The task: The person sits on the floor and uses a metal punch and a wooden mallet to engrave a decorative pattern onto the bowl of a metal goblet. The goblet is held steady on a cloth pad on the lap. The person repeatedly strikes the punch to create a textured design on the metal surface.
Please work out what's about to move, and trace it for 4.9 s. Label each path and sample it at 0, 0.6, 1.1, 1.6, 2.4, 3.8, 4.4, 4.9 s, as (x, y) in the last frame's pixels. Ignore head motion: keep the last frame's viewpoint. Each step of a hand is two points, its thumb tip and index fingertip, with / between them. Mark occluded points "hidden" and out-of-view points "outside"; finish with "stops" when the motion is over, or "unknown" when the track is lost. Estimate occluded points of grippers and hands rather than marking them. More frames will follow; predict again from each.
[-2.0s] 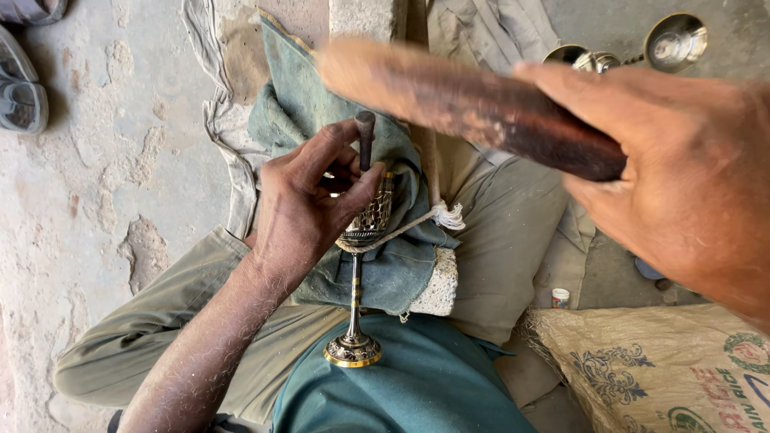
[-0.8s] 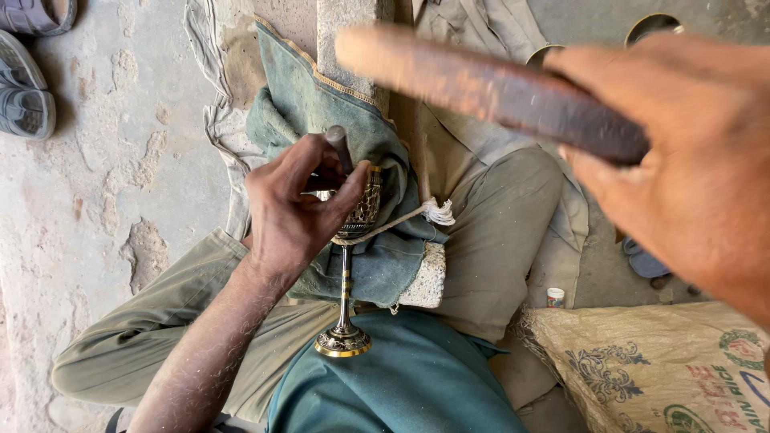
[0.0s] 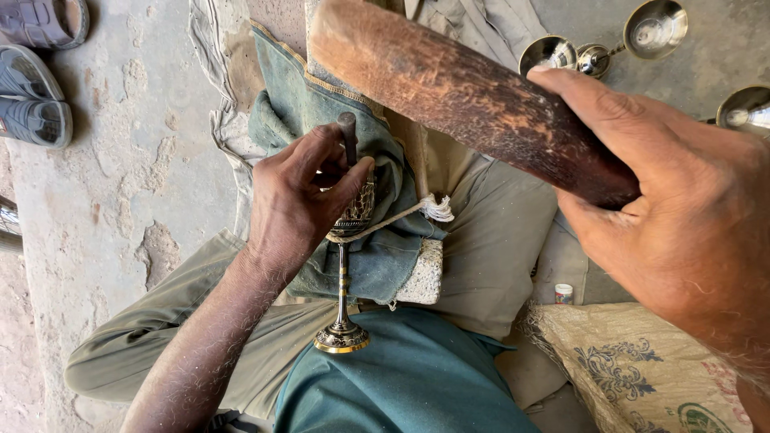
wooden mallet stick: (472, 101) (459, 134) (466, 83) (467, 133) (486, 111) (544, 253) (600, 246) (627, 278)
metal punch: (349, 142) (356, 146) (358, 143) (360, 147) (346, 152) (434, 209) (431, 198) (431, 205)
left hand: (368, 166)/(341, 156) (367, 166)/(349, 147) (367, 168)/(354, 139) (366, 169)/(356, 140) (357, 167)/(331, 167) (403, 221)/(458, 193) (398, 214)/(456, 187) (401, 215)/(454, 195)
right hand: (563, 180)/(558, 87) (523, 186)/(502, 90) (512, 179)/(506, 91) (534, 185)/(517, 118) (585, 181)/(591, 124) (494, 282)/(507, 279) (511, 280)/(523, 267) (519, 280)/(526, 279)

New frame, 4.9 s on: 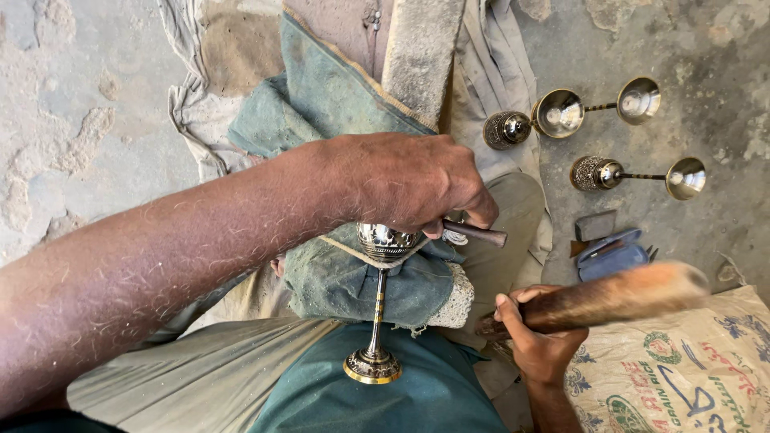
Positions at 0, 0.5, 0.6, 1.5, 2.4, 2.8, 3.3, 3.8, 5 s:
wooden mallet stick: (596, 303) (566, 276) (599, 260) (713, 123) (701, 195) (702, 156) (519, 31) (588, 1) (716, 402)
metal punch: (469, 231) (480, 186) (450, 174) (439, 169) (456, 191) (394, 148) (366, 148) (348, 136) hidden
left hand: (436, 237)/(492, 224) (451, 216)/(483, 191) (432, 199)/(449, 166) (429, 205)/(444, 161) (432, 221)/(478, 170) (405, 178)/(393, 144) (383, 184)/(360, 150) (387, 173)/(364, 148) (309, 183)/(311, 138)
right hand: (500, 298)/(509, 298) (498, 297)/(509, 288) (518, 297)/(539, 282) (590, 210)/(617, 175) (595, 259)/(608, 229) (597, 236)/(614, 212) (539, 92)/(506, 37) outside (522, 357)/(547, 341)

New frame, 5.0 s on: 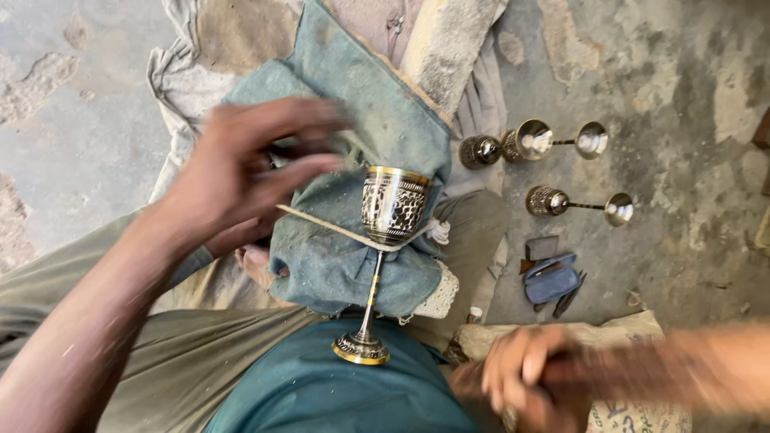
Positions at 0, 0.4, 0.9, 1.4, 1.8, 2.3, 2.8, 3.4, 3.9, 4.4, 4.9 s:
wooden mallet stick: (626, 373) (621, 364) (615, 354) (609, 344) (518, 310) (551, 318) (554, 311) (521, 288) (530, 291) (622, 313) (585, 280)
metal punch: hidden (155, 223) (410, 189) (462, 219) (463, 237) (464, 237) (462, 235) (460, 229) (463, 232) (463, 216) (461, 232)
left hand: (317, 174)/(331, 132) (146, 244)/(149, 218) (403, 219)/(415, 187) (436, 238)/(477, 211) (436, 246)/(483, 229) (439, 249)/(492, 230) (437, 247)/(485, 223) (431, 243)/(487, 219) (430, 245)/(490, 219) (435, 240)/(491, 200) (433, 245)/(489, 222)
right hand: (484, 349)/(504, 335) (473, 373)/(490, 349) (483, 407)/(496, 370) (536, 372)/(564, 337) (458, 334)/(480, 318) (480, 322)/(494, 317) (485, 318)/(501, 314) (485, 317)/(498, 311) (483, 319)/(501, 310) (526, 332)/(558, 301) (516, 300)/(535, 280)

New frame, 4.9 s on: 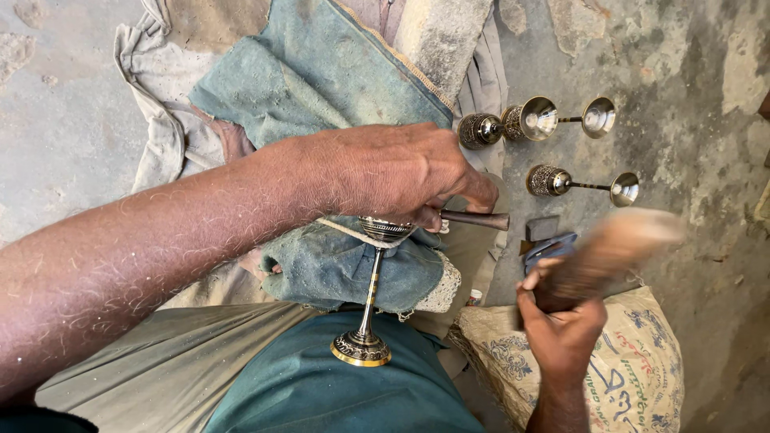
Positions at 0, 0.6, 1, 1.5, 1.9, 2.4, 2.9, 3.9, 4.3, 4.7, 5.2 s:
wooden mallet stick: (592, 265) (581, 251) (556, 251) (558, 247) (556, 252) (610, 256) (625, 253) (678, 258) (667, 247) (608, 243) (678, 281)
left hand: (439, 233)/(500, 208) (441, 235)/(507, 196) (437, 229)/(500, 192) (438, 230)/(503, 194) (434, 234)/(496, 199) (434, 234)/(491, 202) (439, 240)/(504, 201) (430, 230)/(491, 191) (428, 230)/(486, 192) (420, 230)/(477, 195) (416, 226)/(471, 189)
right hand: (519, 284)/(540, 264) (524, 282)/(543, 264) (531, 286)/(544, 270) (541, 286)/(550, 268) (542, 278)/(561, 255) (548, 279)/(567, 263) (548, 278)/(567, 257) (558, 278)/(580, 253) (568, 269)/(592, 248) (576, 267)/(595, 247) (564, 278)/(599, 262)

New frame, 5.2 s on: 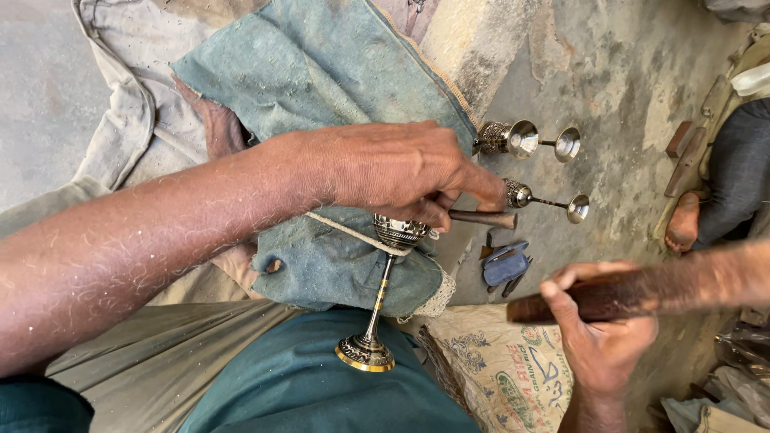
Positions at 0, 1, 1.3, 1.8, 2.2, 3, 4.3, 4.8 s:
wooden mallet stick: (644, 291) (523, 276) (636, 308) (622, 320) (563, 312) (593, 302) (553, 250) (610, 222)
metal punch: (479, 218) (469, 238) (478, 212) (476, 234) (469, 243) (470, 235) (455, 155) (461, 169)
left hand: (431, 231)/(484, 201) (452, 240)/(481, 238) (446, 234)/(501, 201) (452, 244)/(488, 230) (440, 247)/(480, 233) (444, 239)/(481, 229) (438, 190)/(455, 150) (441, 202)/(471, 149)
right hand: (549, 284)/(581, 272) (502, 301)/(520, 297) (549, 320)/(586, 289) (512, 307)/(528, 301) (488, 306)/(503, 304) (496, 297)/(516, 292) (504, 293)/(523, 251) (526, 269)/(549, 253)

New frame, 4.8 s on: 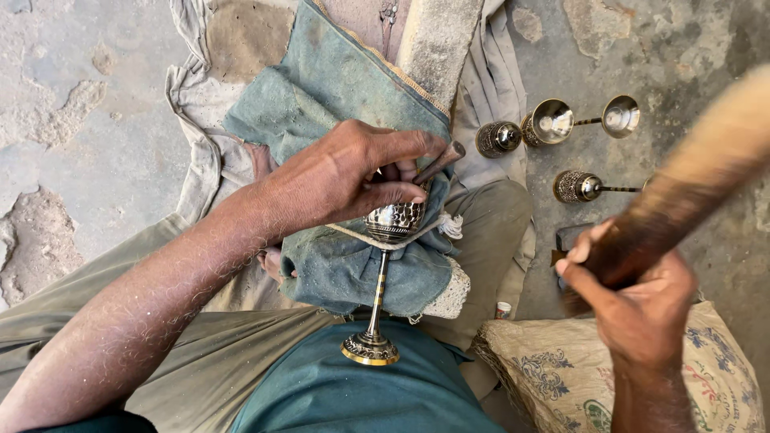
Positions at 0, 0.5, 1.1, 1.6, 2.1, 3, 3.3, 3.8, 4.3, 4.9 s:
wooden mallet stick: (674, 198) (630, 171) (666, 146) (564, 190) (661, 161) (674, 248) (670, 123) (543, 106) (621, 205) (522, 253)
metal punch: (437, 166) (445, 179) (441, 169) (442, 168) (444, 173) (431, 167) (421, 170) (377, 155) (453, 176) (437, 211)
left hand: (421, 201)/(444, 144) (425, 212)/(460, 165) (425, 201)/(449, 159) (424, 201)/(454, 156) (424, 203)/(459, 156) (415, 202)/(445, 156) (412, 205)/(433, 160) (398, 194)/(381, 169) (433, 210)/(464, 165) (430, 222)/(459, 211)
right hand: (567, 268)/(591, 246) (588, 249)/(593, 223) (602, 229)/(617, 192) (604, 238)/(610, 211) (598, 240)/(614, 209) (609, 238)/(631, 222) (607, 219)/(622, 188) (602, 178)/(608, 151) (542, 276)/(564, 250) (503, 300)/(517, 277)

